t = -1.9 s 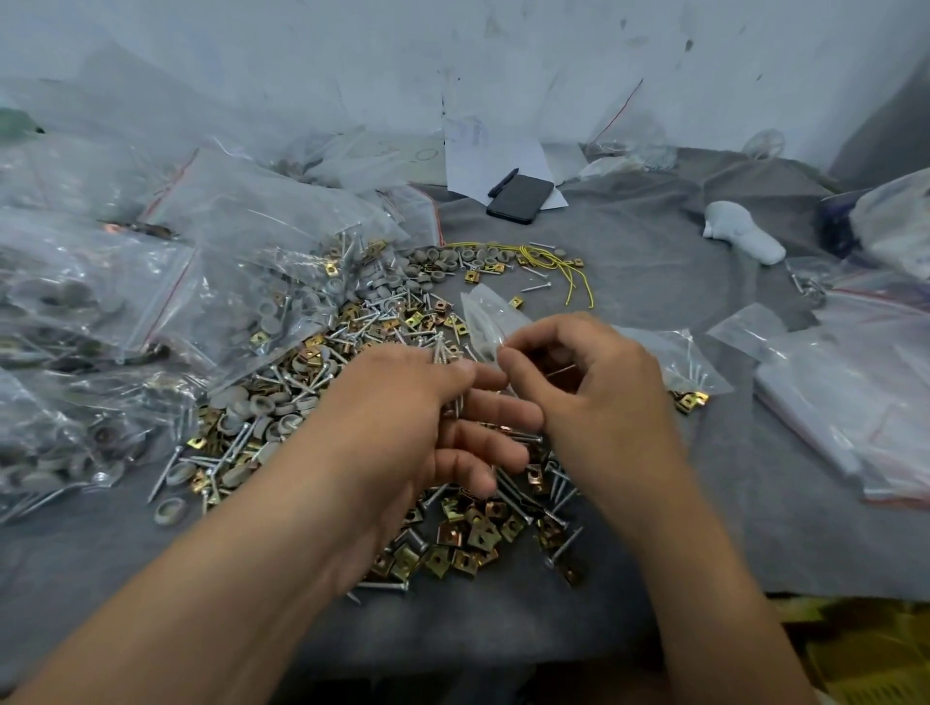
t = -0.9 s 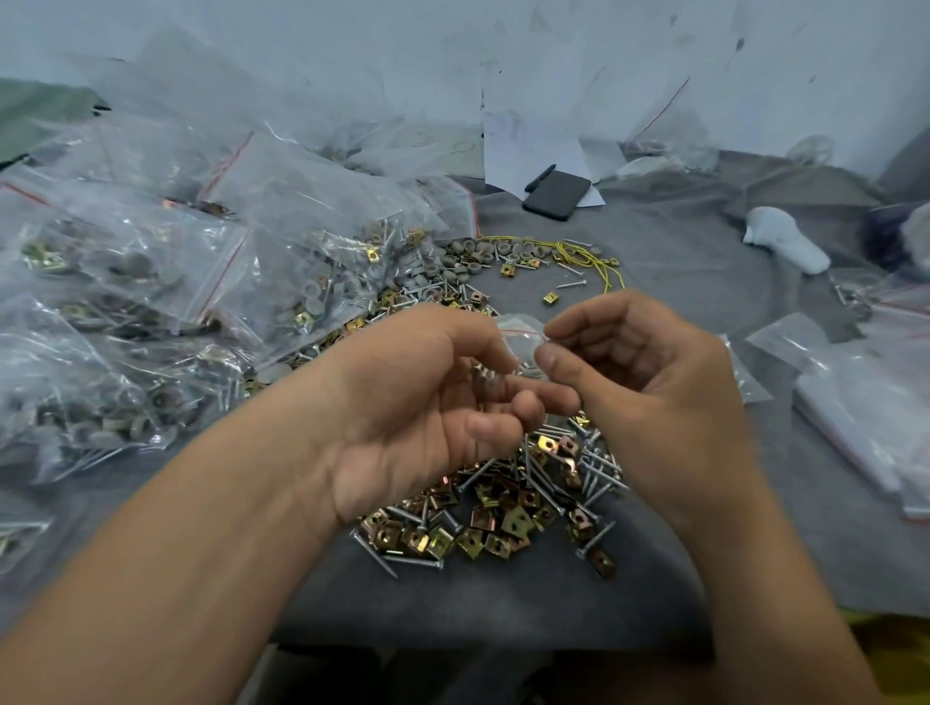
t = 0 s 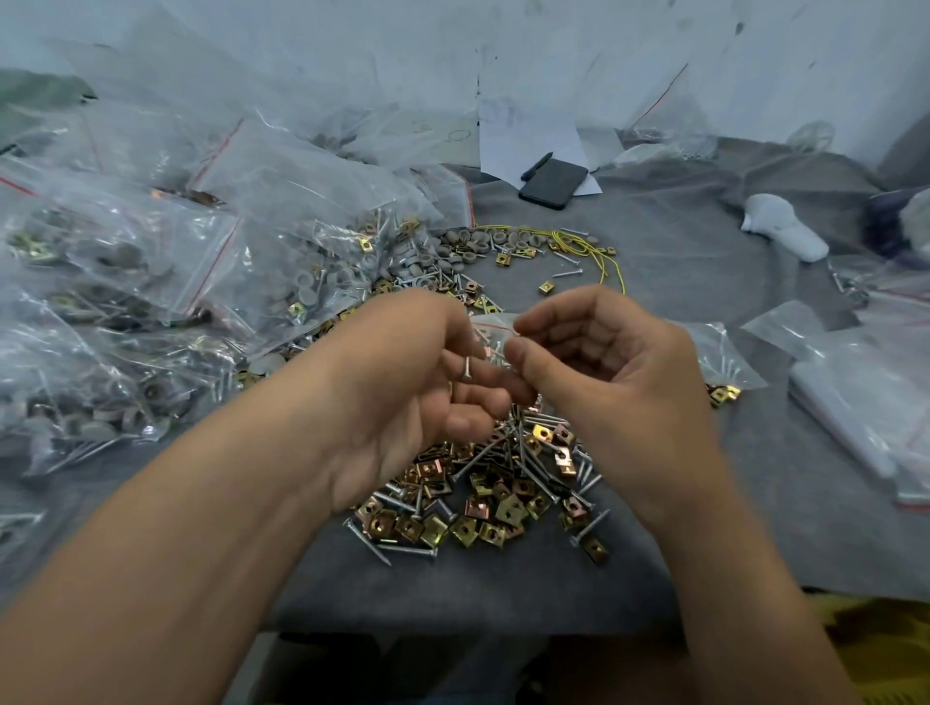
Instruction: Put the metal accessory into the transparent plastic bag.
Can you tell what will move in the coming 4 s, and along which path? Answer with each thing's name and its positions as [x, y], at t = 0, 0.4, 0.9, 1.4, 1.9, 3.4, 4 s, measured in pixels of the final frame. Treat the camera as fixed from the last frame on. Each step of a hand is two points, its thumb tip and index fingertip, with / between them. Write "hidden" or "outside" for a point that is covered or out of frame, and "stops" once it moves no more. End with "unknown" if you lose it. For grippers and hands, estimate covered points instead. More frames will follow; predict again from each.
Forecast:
small clear zip bag: [497, 342] [505, 343] [503, 363] [547, 279] [458, 255] [484, 292] [476, 284]
bunch of silver screws: [472, 359] [471, 340] hidden hidden hidden hidden hidden
left hand: [466, 364]/[501, 361] [470, 375]/[513, 372] [464, 348]/[482, 360] [498, 269]/[508, 204] [435, 169]/[429, 166] [467, 197]/[464, 198] [467, 207]/[464, 207]
right hand: [509, 355]/[522, 332] [521, 357]/[536, 337] [510, 365]/[526, 342] [565, 207]/[566, 190] [558, 249]/[565, 219] [534, 232]/[535, 218] [521, 234]/[534, 219]

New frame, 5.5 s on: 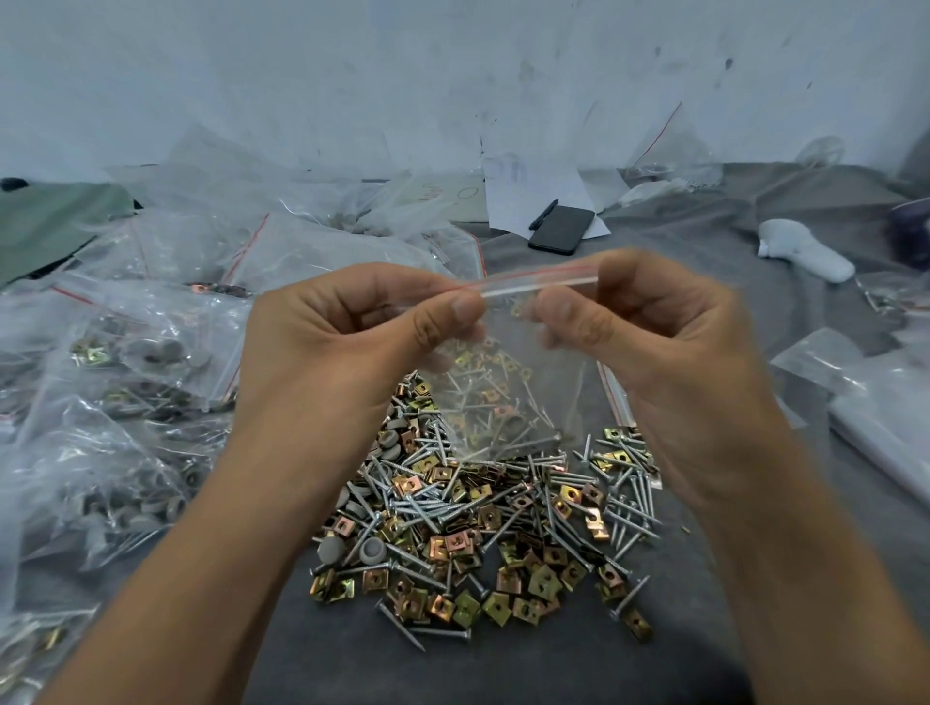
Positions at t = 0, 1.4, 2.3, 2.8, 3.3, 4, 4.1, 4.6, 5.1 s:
small clear zip bag: [511, 371] [481, 382] [491, 385] hidden hidden hidden hidden hidden hidden
small clear zip bag: [618, 400] [618, 400] [618, 400] [618, 400] [618, 400] [627, 392] [618, 391] [600, 357] [475, 330]
left hand: [474, 311]/[468, 294] [487, 312]/[474, 303] [463, 327]/[479, 311] unknown
right hand: [551, 309]/[548, 283] [511, 295]/[507, 288] [562, 256]/[558, 272] unknown

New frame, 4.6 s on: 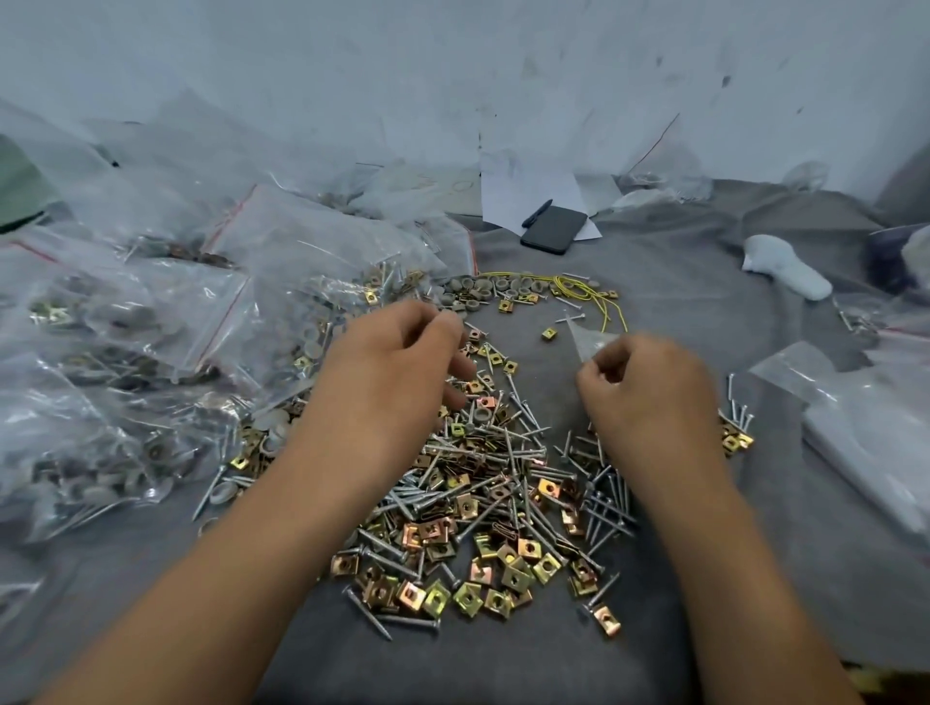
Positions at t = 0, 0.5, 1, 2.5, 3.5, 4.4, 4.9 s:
small clear zip bag: [591, 345] [467, 310] [462, 305] [496, 348] [503, 402] [474, 372] [478, 380]
left hand: [444, 318]/[468, 343] [476, 339]/[507, 372] [499, 341]/[489, 355] [482, 341]/[498, 301] [559, 511]/[562, 338] [527, 416]/[510, 317] [544, 419]/[520, 328]
right hand: [593, 360]/[588, 376] [483, 361]/[500, 359] [469, 377]/[493, 364] [531, 321]/[541, 318] [529, 342]/[565, 302] [608, 486]/[633, 460] [652, 489]/[652, 479]

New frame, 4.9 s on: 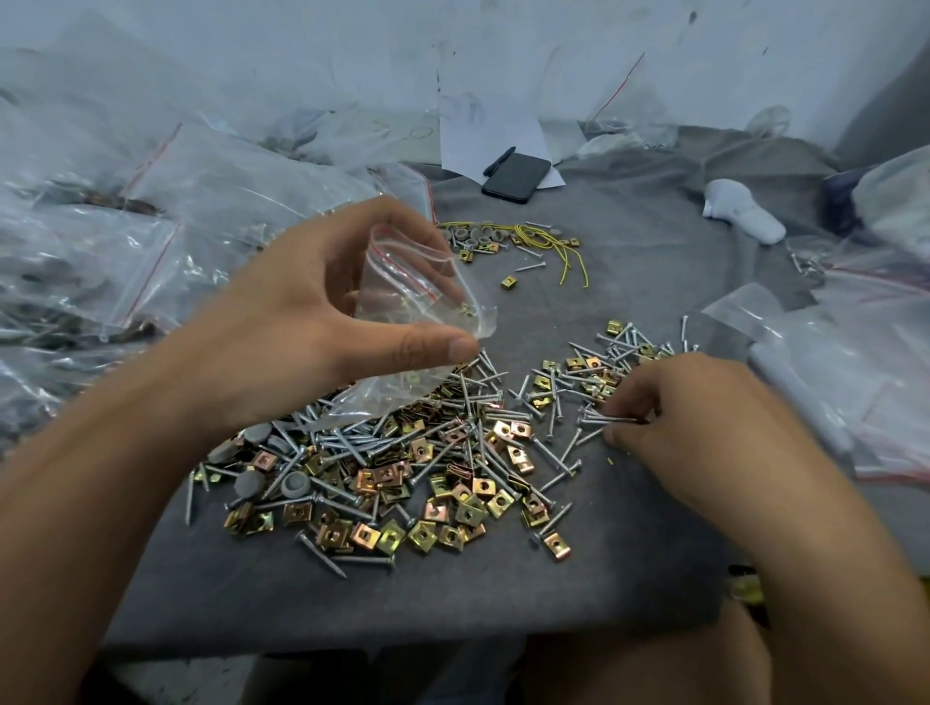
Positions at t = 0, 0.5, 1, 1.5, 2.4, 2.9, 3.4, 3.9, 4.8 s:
small clear zip bag: [411, 313] [414, 308] [422, 301] [456, 326] [451, 309] [443, 300] stops
few silver screws: [603, 420] [601, 387] [572, 283] [507, 305] hidden hidden hidden hidden hidden
pinch of silver screws: hidden hidden hidden hidden hidden hidden hidden [602, 386] [596, 351]
left hand: [481, 350]/[459, 261] [481, 340]/[459, 263] [478, 348]/[458, 258] [515, 382]/[500, 261] [503, 350]/[472, 265] [498, 333]/[462, 250] [495, 343]/[469, 258] [495, 347]/[469, 264] [496, 352]/[471, 265]
right hand: [603, 427]/[604, 416] [602, 363]/[605, 373] [583, 305]/[555, 313] [521, 329]/[526, 329] [548, 387]/[559, 394] [597, 381]/[603, 383] [584, 369]/[584, 365] [601, 377]/[603, 383] [594, 359]/[597, 374]

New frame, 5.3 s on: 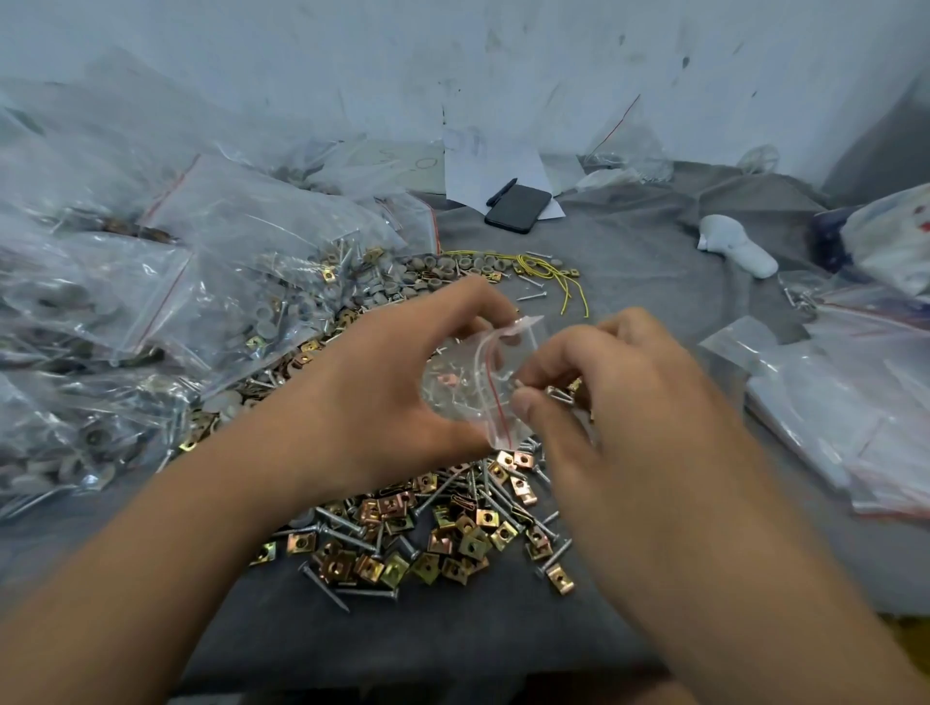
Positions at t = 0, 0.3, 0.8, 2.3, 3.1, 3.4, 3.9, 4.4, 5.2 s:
small clear zip bag: [480, 381] [456, 352] [440, 339] [441, 338] [458, 351] [445, 347] [444, 339] [445, 340] [450, 344]
brass clip nuts: hidden hidden [687, 410] [583, 354] [540, 328] hidden hidden hidden hidden
brass clip nuts: hidden hidden hidden hidden hidden hidden [680, 402] [701, 349] [730, 328]
left hand: [520, 439]/[518, 343] [504, 400]/[487, 312] [484, 375]/[457, 286] [485, 383]/[469, 305] [499, 397]/[492, 314] [499, 395]/[492, 313] [476, 381]/[461, 289] [482, 388]/[468, 297] [487, 386]/[477, 299]
right hand: [498, 391]/[514, 387] [534, 299]/[504, 273] [666, 421]/[664, 402] [578, 360]/[548, 349] [563, 339]/[540, 327] [512, 311]/[499, 284] [669, 406]/[677, 391] [716, 343]/[687, 350] [725, 315]/[706, 332]

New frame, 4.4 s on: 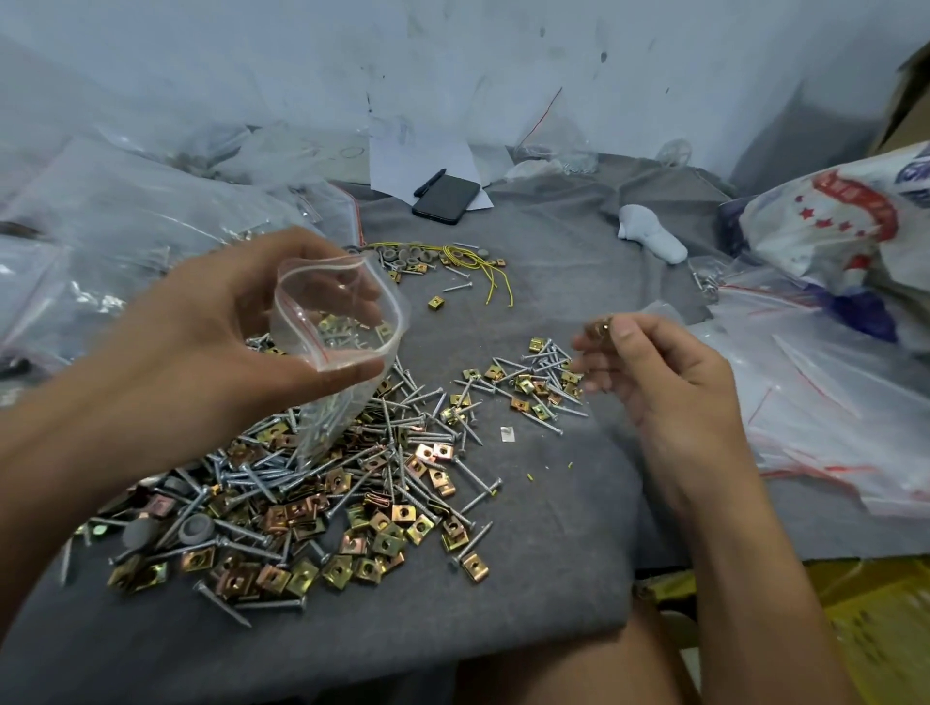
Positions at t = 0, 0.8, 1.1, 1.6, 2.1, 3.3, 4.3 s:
small clear zip bag: [337, 334] [342, 337] [346, 338] [347, 339] [343, 338] [341, 341] [359, 352]
brass clip nuts: [604, 331] [619, 310] [650, 377] hidden hidden [608, 398] [535, 282]
left hand: [374, 381]/[365, 289] [379, 379]/[374, 290] [381, 379]/[375, 293] [384, 386]/[381, 298] [378, 384]/[381, 297] [389, 379]/[383, 299] [398, 397]/[402, 313]
right hand: [617, 325]/[592, 333] [616, 298]/[597, 314] [642, 357]/[632, 358] [572, 382]/[583, 382] [579, 378]/[589, 383] [617, 400]/[609, 399] [518, 300]/[488, 244]

